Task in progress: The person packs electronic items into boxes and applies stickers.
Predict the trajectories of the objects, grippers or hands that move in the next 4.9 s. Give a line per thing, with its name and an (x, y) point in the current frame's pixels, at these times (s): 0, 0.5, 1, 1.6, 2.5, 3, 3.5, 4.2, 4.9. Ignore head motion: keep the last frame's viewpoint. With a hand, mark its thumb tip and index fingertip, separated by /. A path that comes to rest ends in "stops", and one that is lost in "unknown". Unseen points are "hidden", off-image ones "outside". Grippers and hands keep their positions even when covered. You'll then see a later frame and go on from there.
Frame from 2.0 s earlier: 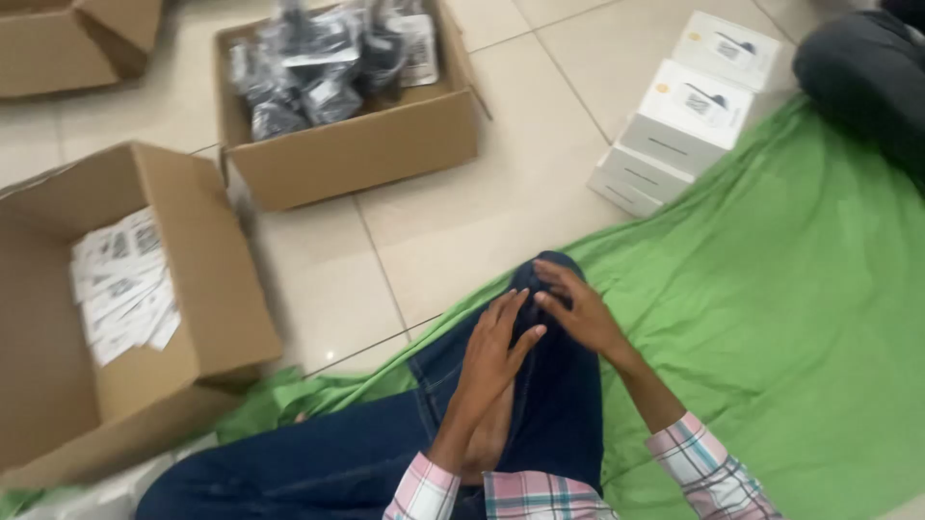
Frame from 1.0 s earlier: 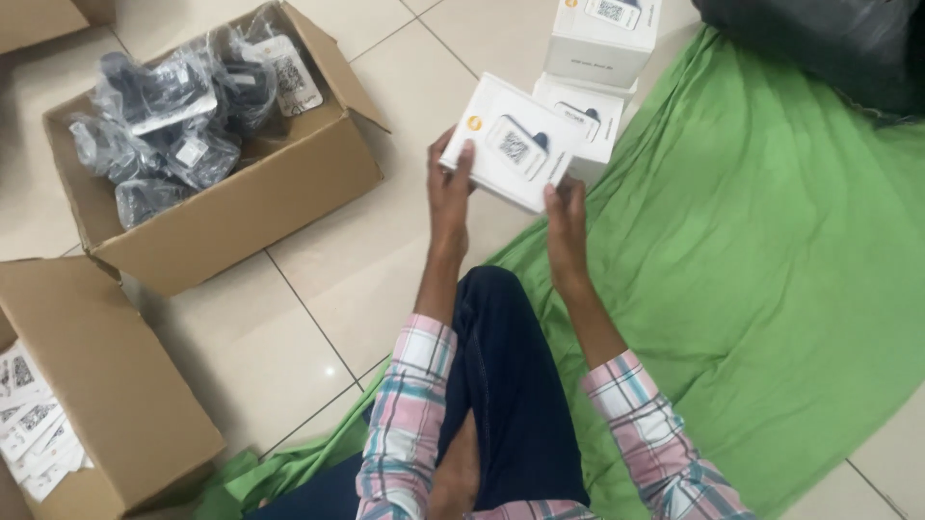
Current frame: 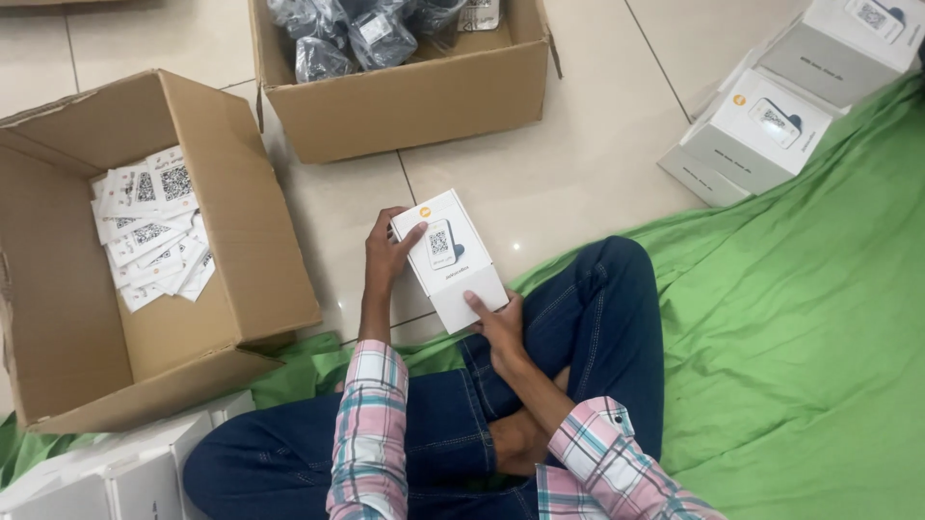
white JioVoiceBox box: (448, 260) (435, 253) (428, 245) (433, 262) (429, 267) (426, 265) (425, 262) (432, 256) (434, 269)
left hand: (423, 224)/(407, 212) (391, 297)/(420, 246) (416, 290)/(416, 279) (340, 171)/(319, 153) (436, 318)/(417, 258) (416, 277)/(413, 240) (424, 278)/(415, 235) (416, 243)/(392, 209) (360, 266)/(362, 264)
right hand: (467, 293)/(495, 289) (475, 306)/(462, 301) (448, 320)/(447, 276) (443, 315)/(443, 276) (445, 324)/(434, 286) (445, 326)/(437, 310) (443, 322)/(437, 305) (445, 232)/(441, 212) (446, 5)/outside

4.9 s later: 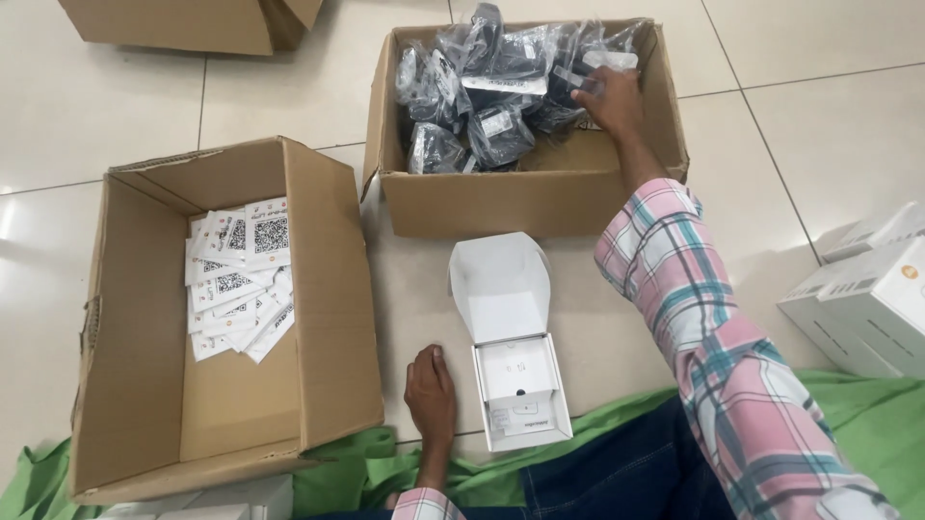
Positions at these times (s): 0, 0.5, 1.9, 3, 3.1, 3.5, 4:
plastic-wrapped QR speaker device: (568, 87) (633, 87) outside (528, 405) (528, 400) (533, 388) (526, 384)
left hand: (436, 353)/(436, 348) (437, 349)/(437, 344) outside (509, 364)/(478, 354) (512, 361)/(481, 353) (511, 351)/(490, 342) (514, 411)/(499, 362)
right hand: (574, 97)/(592, 68) outside/(661, 20) outside (527, 423)/(559, 359) (523, 419)/(548, 362) (522, 406)/(536, 359) (523, 403)/(534, 360)

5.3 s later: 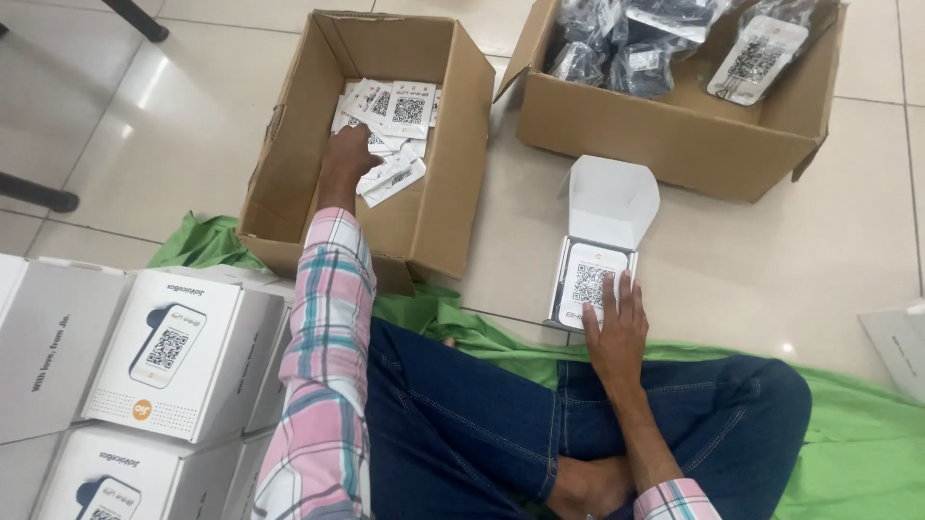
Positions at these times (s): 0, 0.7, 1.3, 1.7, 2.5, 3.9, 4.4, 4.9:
white QR code sticker card: hidden (345, 180) (327, 154) (427, 135) (585, 332) (592, 290) stops
left hand: (382, 156)/(368, 133) (386, 185)/(332, 147) (321, 148)/(299, 141) (422, 183)/(404, 169) (565, 303)/(555, 268) (553, 304)/(561, 275) (569, 307)/(575, 275) (564, 307)/(571, 275)
right hand: (586, 308)/(609, 276) (586, 315)/(607, 282) (582, 312)/(604, 280) (578, 304)/(602, 274) (621, 317)/(654, 288) (612, 310)/(616, 281) (608, 309)/(612, 283) (605, 303)/(611, 277)

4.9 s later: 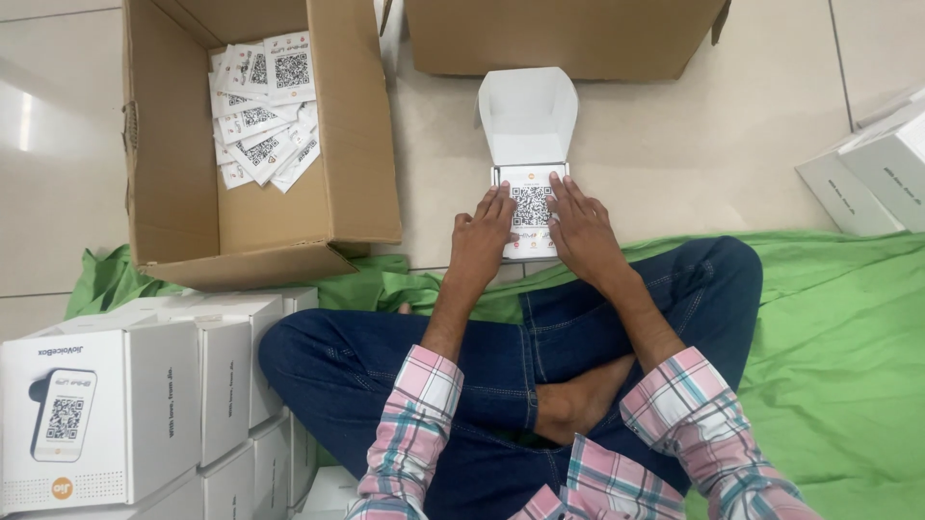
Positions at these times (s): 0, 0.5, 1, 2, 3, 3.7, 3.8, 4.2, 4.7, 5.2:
white JioVoiceBox box: (530, 207) (530, 215) (527, 226) (532, 220) (518, 210) (514, 198) (515, 198) (514, 196) stops
white QR code sticker card: (530, 211) (531, 223) (528, 241) hidden hidden hidden hidden hidden hidden hidden
left hand: (514, 240)/(511, 205) (465, 164)/(471, 161) (469, 175)/(472, 155) (490, 244)/(497, 176) (493, 241)/(489, 209) (489, 225)/(477, 195) (489, 226)/(466, 202) (490, 229)/(474, 216) (492, 237)/(474, 217) (494, 252)/(488, 195)
right hand: (552, 224)/(551, 196) (594, 153)/(584, 142) (577, 177)/(552, 159) (566, 243)/(553, 175) (551, 240)/(549, 207) (547, 227)/(559, 188) (548, 231)/(563, 194) (550, 229)/(559, 201) (548, 237)/(554, 204) (536, 253)/(540, 196)

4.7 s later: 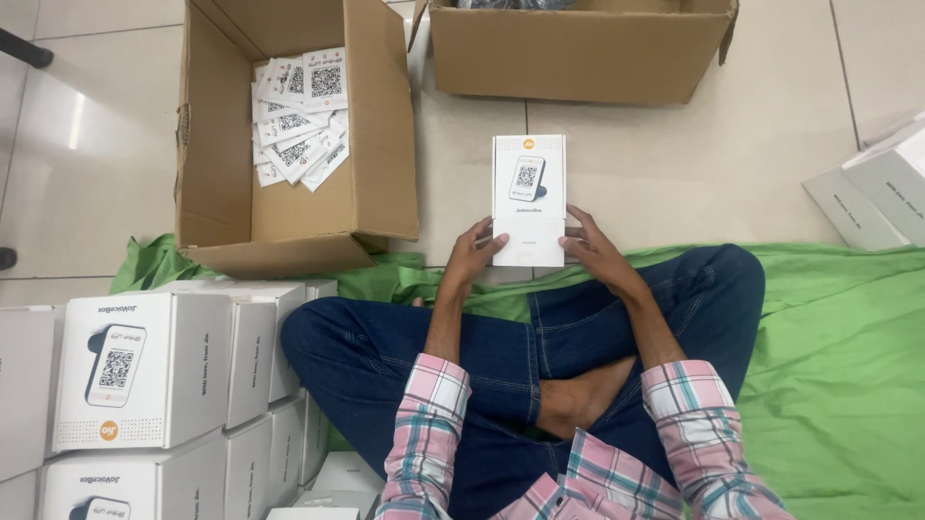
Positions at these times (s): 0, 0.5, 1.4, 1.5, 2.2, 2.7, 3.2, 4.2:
white JioVoiceBox box: (529, 198) (527, 191) (515, 197) (516, 197) (504, 194) (176, 340) (111, 463) (157, 383)
left hand: (507, 236)/(490, 218) (508, 250)/(504, 194) (499, 215)/(472, 198) (480, 207)/(441, 195) (496, 250)/(443, 214) (254, 388)/(247, 370) (190, 491)/(205, 428) (442, 317)/(459, 303)
right hand: (560, 237)/(568, 207) (548, 252)/(553, 197) (590, 206)/(615, 179) (583, 207)/(590, 196) (560, 202)/(542, 191) (214, 297)/(212, 297) (146, 458)/(127, 408) (451, 313)/(434, 295)

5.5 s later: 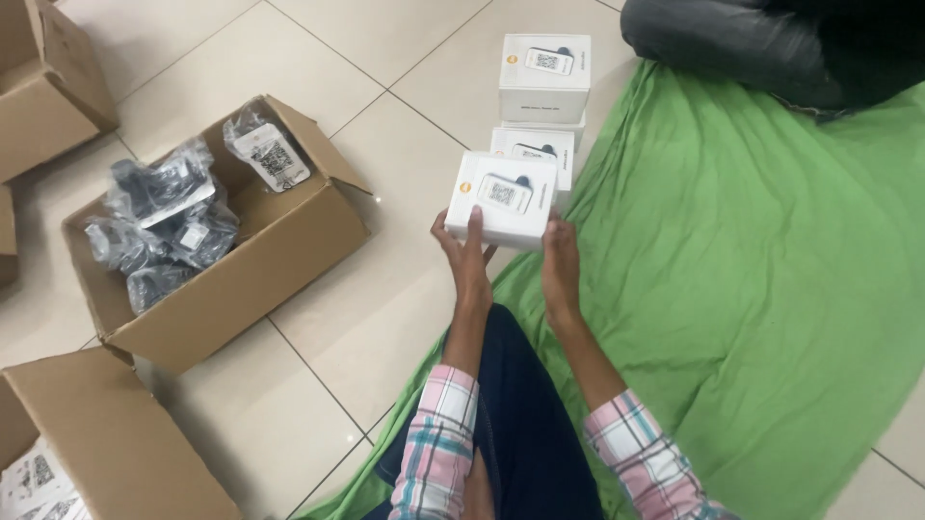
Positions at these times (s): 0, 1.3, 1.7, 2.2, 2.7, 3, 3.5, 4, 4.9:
white JioVoiceBox box: (502, 201) (311, 418) (319, 428) (293, 435) (269, 434) (288, 422) (282, 432) (292, 428) (285, 442)
left hand: (475, 210)/(448, 210) (282, 408)/(262, 394) (284, 404)/(275, 383) (328, 460)/(283, 407) (294, 418)/(245, 397) (279, 403)/(247, 398) (292, 416)/(239, 412) (342, 445)/(298, 402) (331, 442)/(285, 401)
right hand: (554, 225)/(543, 221) (356, 430)/(376, 419) (370, 447)/(373, 418) (342, 417)/(332, 399) (297, 435)/(293, 414) (343, 433)/(337, 423) (338, 450)/(348, 439) (346, 454)/(353, 444) (338, 459)/(334, 447)

